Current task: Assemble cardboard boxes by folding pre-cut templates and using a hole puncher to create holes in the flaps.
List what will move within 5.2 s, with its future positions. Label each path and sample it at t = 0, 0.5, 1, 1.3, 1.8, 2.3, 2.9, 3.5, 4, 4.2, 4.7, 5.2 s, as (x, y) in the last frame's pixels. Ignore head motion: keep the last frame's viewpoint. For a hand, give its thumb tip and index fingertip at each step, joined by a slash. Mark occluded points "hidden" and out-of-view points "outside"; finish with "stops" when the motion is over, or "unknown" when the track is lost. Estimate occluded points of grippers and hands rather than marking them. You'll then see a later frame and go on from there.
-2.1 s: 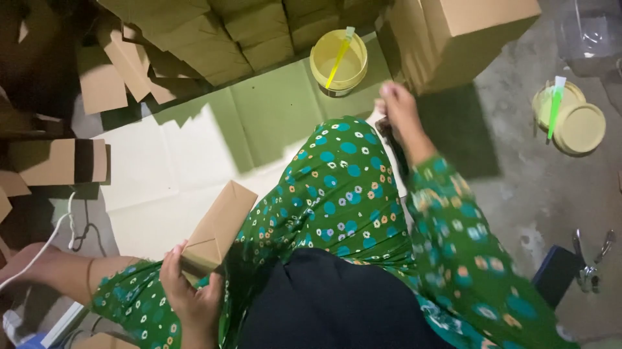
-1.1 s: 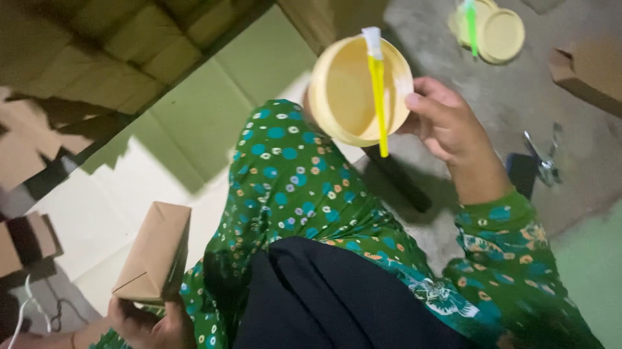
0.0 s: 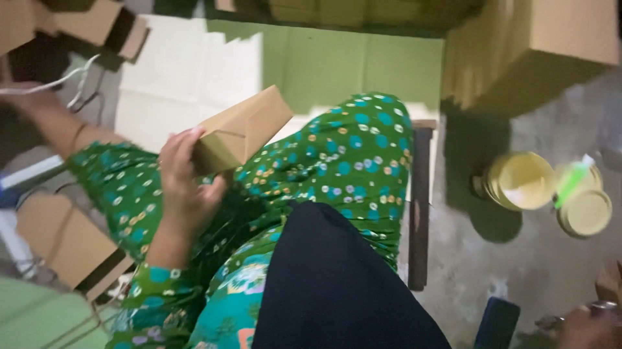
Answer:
brown cardboard box with window: (241, 131) (175, 140) (228, 140) (219, 141) (226, 145) (234, 156) (244, 165) (248, 181) (222, 171) (190, 100) (170, 115) (186, 123)
metal hole punch pliers: (573, 315) (293, 81) (286, 93) stops
left hand: (219, 170)/(197, 133) (199, 178)/(165, 155) (227, 191)/(231, 186) (198, 169)/(182, 154) (195, 164)/(187, 156) (206, 155)/(201, 149) (220, 145)/(224, 150) (219, 153)/(224, 139) (194, 161)/(203, 133) (177, 144)/(153, 118) (206, 155)/(208, 144) (228, 160)/(219, 145)
right hand: (585, 310)/(588, 308) (302, 118)/(296, 108) (247, 105)/(253, 99) (246, 141)/(252, 114) (261, 130)/(265, 130) (254, 133)/(247, 125) (251, 120)/(241, 114) (264, 138)/(247, 131) (247, 135)/(224, 107) (223, 114)/(215, 112) (224, 153)/(218, 108) (222, 152)/(217, 122)

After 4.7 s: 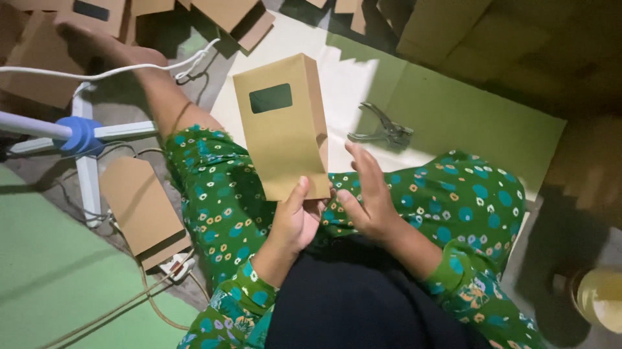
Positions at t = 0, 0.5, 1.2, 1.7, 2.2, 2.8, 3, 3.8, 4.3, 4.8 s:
brown cardboard box with window: (284, 128) (297, 141) (332, 192) (298, 127) (254, 106) (260, 101) (270, 92) (248, 79) (263, 87) (278, 95)
metal hole punch pliers: (387, 129) (387, 129) (387, 129) (387, 129) (375, 111) (361, 116) (329, 156) (341, 147) (337, 156) (340, 157)
left hand: (305, 177)/(308, 165) (324, 188)/(316, 167) (314, 219)/(318, 206) (297, 170)/(292, 164) (282, 140)/(276, 134) (290, 138)/(285, 131) (304, 142)/(297, 128) (303, 124)/(292, 115) (308, 124)/(295, 114) (322, 146)/(309, 135)
right hand: (342, 192)/(352, 146) (329, 183)/(331, 151) (357, 196)/(339, 183) (368, 98)/(368, 89) (379, 138)/(354, 123) (368, 139)/(374, 131) (339, 183)/(340, 168) (344, 185)/(336, 160) (342, 188)/(339, 167) (342, 185)/(338, 161)

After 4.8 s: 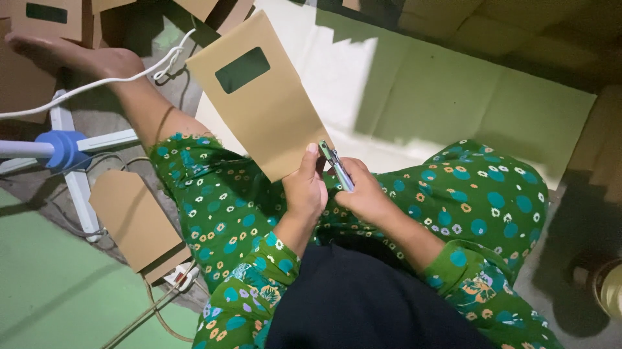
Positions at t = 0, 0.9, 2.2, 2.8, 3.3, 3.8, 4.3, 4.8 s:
brown cardboard box with window: (260, 99) (251, 102) (280, 97) (292, 90) (301, 92) (310, 88) (297, 91) (284, 97)
metal hole punch pliers: (335, 166) (333, 167) (340, 159) (322, 179) stops
left hand: (315, 152)/(301, 140) (312, 155)/(300, 143) (286, 150)/(289, 153) (296, 145)/(298, 147) (304, 149)/(306, 152) (308, 148)/(310, 148) (305, 146)/(307, 148) (270, 120)/(255, 106)
right hand: (339, 197)/(334, 168) (336, 196)/(335, 172) (338, 193)/(342, 160) (328, 209)/(325, 168) (323, 209)/(320, 170) (320, 209)/(320, 171) (315, 202)/(325, 169) (331, 202)/(326, 181)

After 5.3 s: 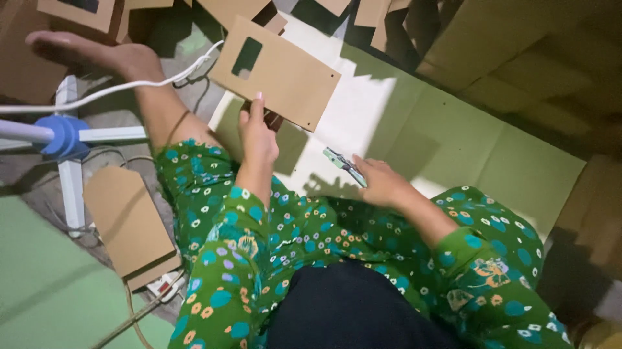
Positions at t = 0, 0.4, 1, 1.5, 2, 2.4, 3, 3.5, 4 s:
brown cardboard box with window: (276, 74) (297, 55) (307, 65) stops
metal hole punch pliers: (345, 167) (351, 157) (366, 170) hidden hidden hidden hidden (356, 161) (356, 161)
brown cardboard box with window: hidden hidden hidden (376, 119) (346, 171) (352, 175) (354, 208) (357, 230) (361, 239)
left hand: (259, 97)/(254, 97) (284, 63)/(261, 79) outside (323, 182)/(305, 160) (301, 167)/(295, 160) (315, 165)/(314, 162) (331, 173)/(328, 161) (327, 183)/(346, 165) (319, 190)/(346, 184)
right hand: (361, 191)/(354, 159) (371, 170)/(365, 148) (367, 157)/(372, 138) (410, 139)/(432, 130) (380, 175)/(394, 159) (390, 165)/(391, 165) (379, 174)/(375, 157) (389, 179)/(380, 167) (402, 197)/(379, 181)

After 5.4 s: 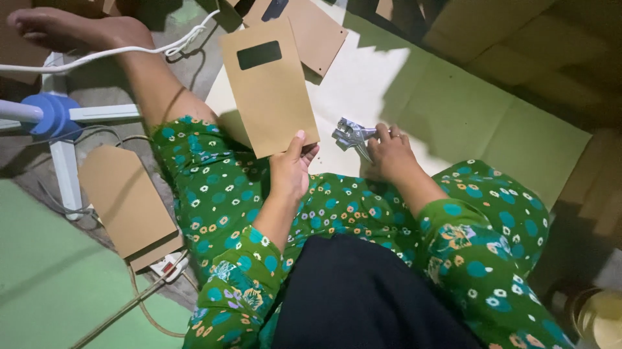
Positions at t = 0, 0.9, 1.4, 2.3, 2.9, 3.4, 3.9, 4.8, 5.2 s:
metal hole punch pliers: (355, 137) (337, 157) (340, 154) (339, 154) (365, 138) (362, 141) (343, 159) (338, 163) (337, 164)
brown cardboard box with window: (270, 89) (252, 80) (262, 81) (264, 77) (294, 72) (308, 80) (322, 79) (333, 80) (312, 81)
left hand: (302, 132)/(302, 135) (310, 123)/(295, 111) (321, 133)/(309, 122) (318, 133)/(305, 121) (305, 133)/(290, 120) (308, 132)/(303, 131) (317, 135)/(314, 137) (328, 131)/(324, 132) (314, 119)/(299, 114)
right hand: (370, 169)/(375, 148) (336, 187)/(328, 169) (339, 182)/(333, 168) (338, 180)/(336, 166) (365, 166)/(360, 141) (356, 169)/(358, 140) (346, 190)/(346, 154) (340, 191)/(340, 161) (338, 194)/(340, 164)

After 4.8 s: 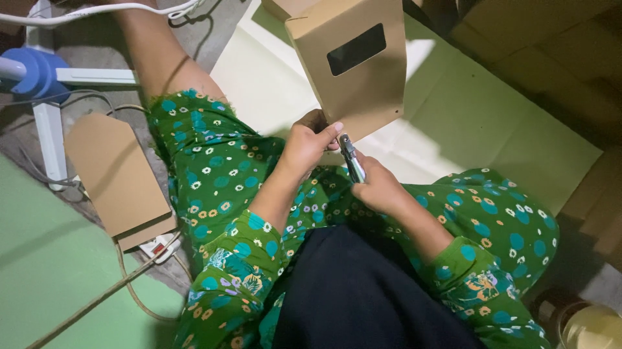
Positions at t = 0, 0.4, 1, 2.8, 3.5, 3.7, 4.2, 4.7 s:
metal hole punch pliers: (351, 159) (347, 159) (337, 165) (371, 140) stops
brown cardboard box with window: (354, 68) (331, 66) (281, 69) outside stops
brown cardboard box with window: hidden hidden hidden outside (386, 118) (369, 155) (378, 172) (345, 169)
left hand: (342, 123)/(337, 124) (330, 109)/(312, 101) (273, 88)/(238, 73) outside (339, 97)/(333, 84) (324, 135)/(316, 125) (342, 156)/(333, 141) (315, 161)/(319, 158)
right hand: (350, 188)/(350, 156) (345, 190)/(348, 158) (347, 191)/(338, 149) outside (432, 174)/(461, 148) (412, 161)/(436, 149) (415, 162)/(425, 144) (372, 163)/(372, 153)

